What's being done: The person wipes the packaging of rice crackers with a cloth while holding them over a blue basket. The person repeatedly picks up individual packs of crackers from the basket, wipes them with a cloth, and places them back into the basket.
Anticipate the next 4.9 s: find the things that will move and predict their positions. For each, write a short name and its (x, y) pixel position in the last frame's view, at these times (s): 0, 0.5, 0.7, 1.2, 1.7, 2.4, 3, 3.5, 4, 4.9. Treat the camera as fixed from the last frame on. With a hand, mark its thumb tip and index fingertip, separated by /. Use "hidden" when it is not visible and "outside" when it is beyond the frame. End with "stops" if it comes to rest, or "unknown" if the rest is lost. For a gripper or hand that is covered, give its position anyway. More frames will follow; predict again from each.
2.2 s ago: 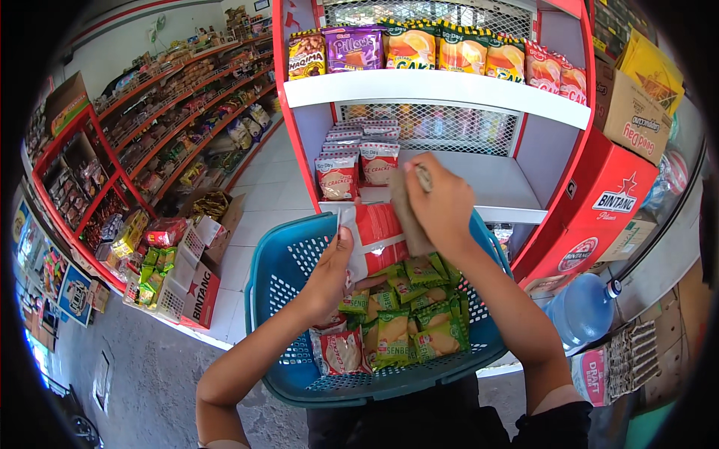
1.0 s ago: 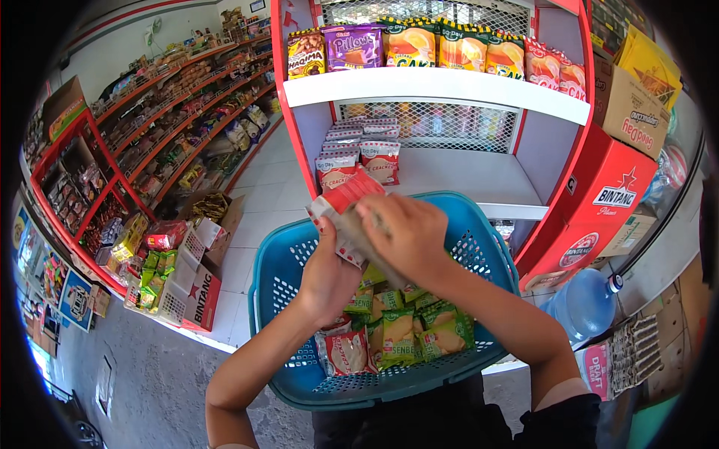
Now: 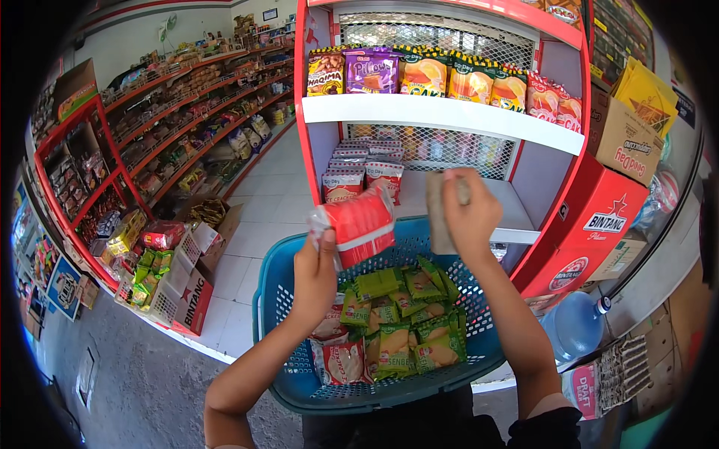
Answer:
grey-brown cloth: (442, 213) (428, 284) (402, 347) (402, 347) (402, 347) (402, 347) (402, 347) (402, 347) (402, 347) (394, 353)
red and white rice cracker pack: (356, 228) (359, 240) (359, 256) (360, 234) (389, 259) (368, 222) (438, 172) (393, 189) (386, 189) (382, 188)
left hand: (333, 235)/(340, 229) (329, 240)/(332, 229) (320, 227)/(335, 240) (311, 213)/(337, 217) (368, 263)/(364, 241) (330, 227)/(344, 244) (380, 277)/(365, 280) (394, 356)/(387, 335) (383, 364)/(382, 335) (347, 307)/(349, 294)
right hand: (441, 179)/(448, 181) (397, 262)/(401, 250) (389, 266)/(376, 269) (370, 251)/(376, 227) (404, 208)/(404, 207) (405, 213)/(397, 231) (457, 163)/(463, 166) (395, 174)/(402, 172) (392, 192)/(394, 165) (389, 358)/(394, 325)

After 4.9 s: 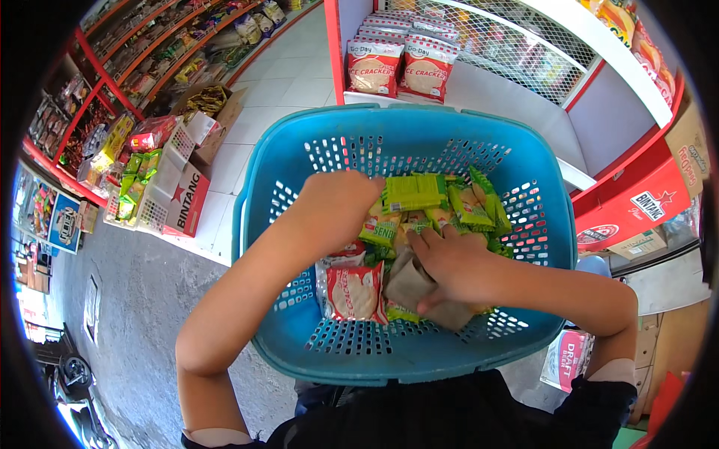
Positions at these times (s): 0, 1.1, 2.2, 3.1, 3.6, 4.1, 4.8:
grey-brown cloth: (418, 290) (461, 191) (456, 150) (432, 170) (507, 122) (445, 161) (495, 182)
red and white rice cracker pack: (346, 241) (381, 149) (398, 188) (374, 192) (404, 184) (385, 197) (393, 139)
left hand: (364, 221)/(369, 202) (359, 118)/(356, 139) (416, 178)/(408, 173) (387, 133)/(412, 165) (408, 161)/(399, 171) (413, 186)/(402, 189) (347, 131)/(353, 117)
right hand: (412, 298)/(423, 251) (465, 154)/(444, 137) (450, 111)/(460, 108) (446, 119)/(443, 123) (510, 86)/(512, 87) (443, 125)/(449, 120) (494, 122)/(448, 119)

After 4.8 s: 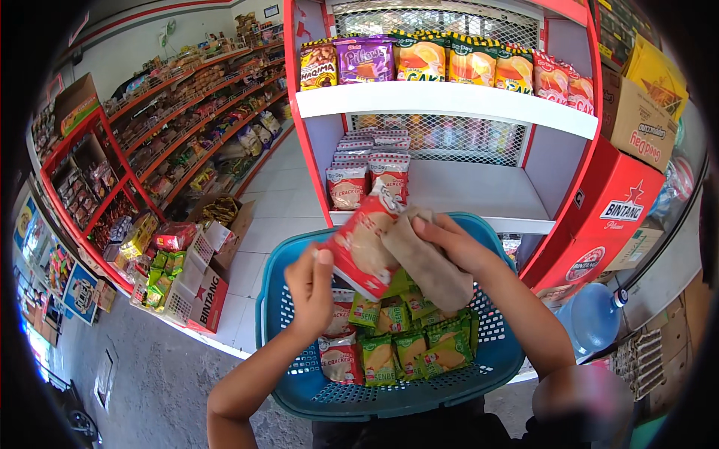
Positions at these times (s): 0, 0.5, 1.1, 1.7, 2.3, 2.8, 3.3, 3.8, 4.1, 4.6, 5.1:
grey-brown cloth: (427, 260) (422, 237) (406, 238) (435, 218) (428, 244) (416, 246) (422, 222) (431, 224) (401, 279) (407, 253) (402, 237)
red and white rice cracker pack: (366, 244) (378, 280) (382, 278) (372, 255) (343, 232) (373, 277) (376, 257) (367, 254) (352, 257) (364, 231) (386, 259)
left hand: (322, 248)/(328, 237) (380, 272)/(374, 248) (384, 271)/(368, 255) (377, 264)/(353, 239) (330, 238)/(311, 222) (353, 242)/(376, 244) (344, 240)/(368, 228) (320, 235)/(354, 229) (335, 248)/(352, 252) (347, 236)/(354, 224) (374, 262)/(372, 226)
right hand: (413, 222)/(392, 225) (421, 220)/(408, 209) (412, 211)/(428, 211) (438, 181)/(436, 188) (424, 197)/(397, 214) (420, 206)/(416, 212) (417, 196)/(429, 197) (428, 196)/(438, 195) (406, 270)/(398, 240) (416, 205)/(399, 216) (413, 201)/(424, 206)

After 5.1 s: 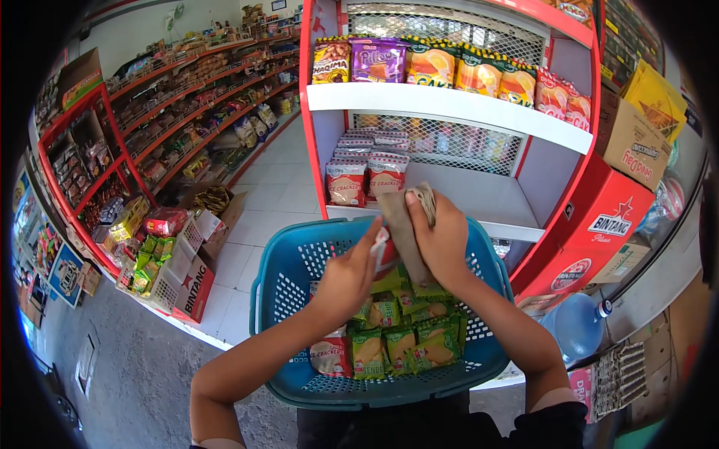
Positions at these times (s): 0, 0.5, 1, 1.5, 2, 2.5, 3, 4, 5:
grey-brown cloth: (404, 230) (392, 237) (379, 246) (383, 305) (431, 204) (388, 231) (412, 328) stops
red and white rice cracker pack: (384, 253) (370, 263) (362, 265) (369, 243) (351, 221) (347, 232) (358, 216) (384, 258) (386, 180)
left hand: (372, 254)/(372, 219) (356, 243)/(364, 254) (353, 237)/(376, 229) (337, 238)/(349, 230) (305, 221)/(326, 228) (313, 231)/(333, 241) (303, 215)/(328, 228) (384, 270)/(372, 239) (371, 375)/(373, 351)
right hand: (414, 197)/(423, 203) (397, 214)/(413, 214) (380, 230)/(399, 226) (375, 289)/(387, 274) (442, 184)/(454, 183) (407, 228)/(419, 226) (409, 233)/(394, 245) (400, 226)/(403, 213) (382, 165)/(390, 159)

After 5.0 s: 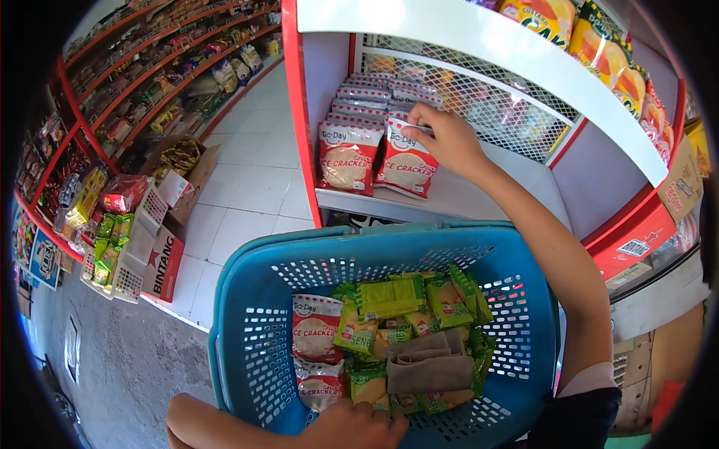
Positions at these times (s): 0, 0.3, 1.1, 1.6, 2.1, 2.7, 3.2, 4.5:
grey-brown cloth: (429, 363) (429, 363) (429, 363) (429, 363) (428, 367) (440, 359) (415, 337) (469, 271)
red and white rice cracker pack: (317, 329) (317, 329) (317, 329) (317, 329) (321, 326) (316, 324) (355, 352) (421, 312)
left hand: outside/(389, 422) outside/(389, 421) outside/(388, 423) (383, 421)/(379, 385) (327, 341)/(317, 327) (314, 328)/(323, 296) (363, 323)/(372, 308) (444, 332)/(428, 275)
right hand: (406, 132)/(417, 124) (400, 137)/(410, 122) (422, 194)/(389, 184) (496, 113)/(481, 93) (429, 379)/(400, 328) (437, 364)/(437, 324) (429, 333)/(415, 273) (470, 240)/(496, 223)

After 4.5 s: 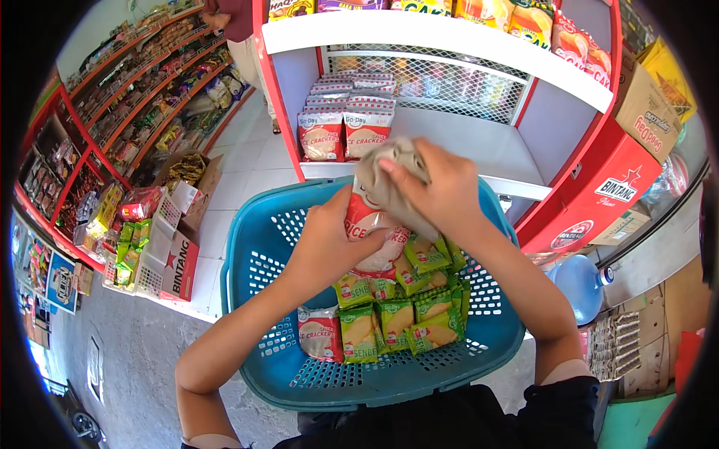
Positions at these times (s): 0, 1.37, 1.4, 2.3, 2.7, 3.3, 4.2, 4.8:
grey-brown cloth: (395, 185) (411, 166) (420, 162) (395, 206) (394, 203) (382, 211) (407, 194) (375, 230)
red and white rice cracker pack: (373, 230) (350, 185) (353, 184) (340, 156) (349, 168) (352, 166) (343, 194) (382, 177)
left hand: (388, 238)/(371, 198) (319, 164)/(342, 164) (317, 163)/(338, 163) (305, 156)/(296, 144) (364, 193)/(355, 165) (337, 164)/(345, 154) (343, 192)/(366, 213) (391, 246)/(390, 198)
right hand: (388, 162)/(413, 151) (398, 144)/(420, 144) (408, 137)/(430, 141) (384, 182)/(383, 165) (383, 187)/(387, 171) (390, 174)/(415, 168) (425, 144)/(413, 134) (376, 203)/(405, 182)

